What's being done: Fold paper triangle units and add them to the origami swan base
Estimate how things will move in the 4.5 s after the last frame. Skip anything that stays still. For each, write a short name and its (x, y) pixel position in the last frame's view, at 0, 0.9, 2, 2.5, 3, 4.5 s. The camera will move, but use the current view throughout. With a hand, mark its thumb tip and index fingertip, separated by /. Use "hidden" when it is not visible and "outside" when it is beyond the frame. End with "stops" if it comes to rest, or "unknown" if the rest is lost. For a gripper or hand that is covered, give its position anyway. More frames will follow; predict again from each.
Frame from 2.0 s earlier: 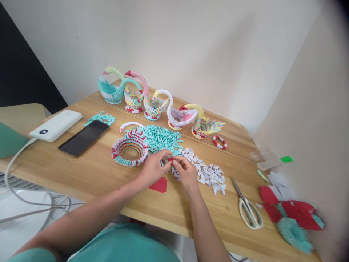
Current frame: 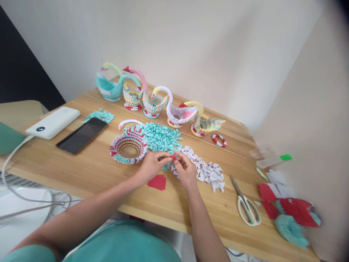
right hand: (174, 160)/(173, 152) (172, 159)/(171, 155) (175, 158)/(175, 157) (175, 158)/(173, 158) (175, 157)/(174, 156) (179, 161)/(176, 162)

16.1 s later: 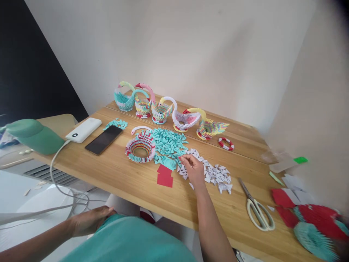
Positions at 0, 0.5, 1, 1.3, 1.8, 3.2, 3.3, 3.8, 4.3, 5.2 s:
small red folded paper unit: (180, 157) (169, 164) (162, 178) (154, 186) (148, 180) (154, 172) (154, 172) (153, 175) (154, 177) (152, 174)
left hand: (115, 205)/(117, 222) (125, 214)/(128, 219) (160, 178)/(161, 180) (154, 185)/(152, 189) (145, 179)/(148, 182) (137, 175)/(139, 175) (142, 175)/(144, 175) (148, 175)/(150, 179) stops
right hand: (182, 157)/(180, 159) (172, 165)/(170, 163) (164, 179)/(162, 180) (155, 184)/(155, 188) (149, 176)/(149, 179) (154, 173)/(156, 170) (154, 174)/(154, 173) (155, 176)/(155, 176) (155, 177)/(155, 178) (154, 172)/(154, 174)

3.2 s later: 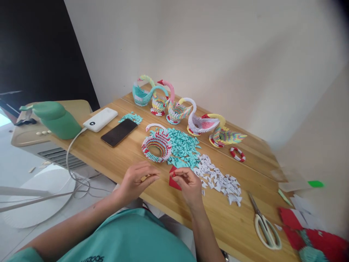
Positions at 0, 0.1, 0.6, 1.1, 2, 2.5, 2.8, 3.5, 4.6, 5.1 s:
small red folded paper unit: (173, 175) (173, 176) (174, 179) (174, 181) (173, 178) (173, 179) (173, 178) (175, 171) (176, 167) (178, 169)
left hand: (158, 177)/(160, 176) (164, 178)/(167, 178) (172, 180)/(172, 183) (173, 180)/(172, 182) (170, 179)/(169, 180) (169, 180)/(171, 183) unknown
right hand: (173, 177)/(175, 173) (173, 178)/(173, 176) (174, 180)/(173, 180) (174, 180)/(173, 181) (175, 176)/(172, 177) (175, 178)/(172, 180) (175, 177)/(173, 180) (178, 172)/(177, 176) (179, 168)/(175, 172) (181, 168)/(177, 172)

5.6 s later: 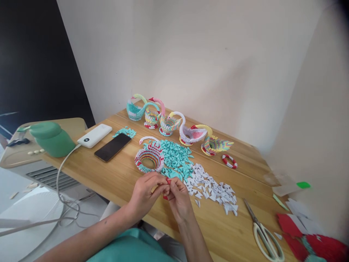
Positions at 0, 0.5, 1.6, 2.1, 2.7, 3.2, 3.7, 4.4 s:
small red folded paper unit: (168, 181) (167, 166) (178, 160) (178, 162) (178, 163) (180, 164) (179, 164) (172, 162)
multicolored striped origami swan base: (150, 158) (150, 158) (164, 153) (164, 154) (163, 154) (164, 154) (165, 154) (162, 156)
left hand: (168, 184)/(167, 189) (136, 175)/(130, 152) (165, 166)/(155, 139) (167, 169)/(157, 141) (167, 170)/(157, 141) (168, 171)/(160, 140) (167, 169)/(161, 140) (166, 168)/(156, 144)
right hand: (172, 182)/(168, 185) (171, 166)/(170, 168) (182, 158)/(180, 159) (181, 161)/(179, 162) (180, 162)/(178, 163) (182, 162)/(180, 164) (181, 164)/(179, 164) (173, 160)/(172, 161)

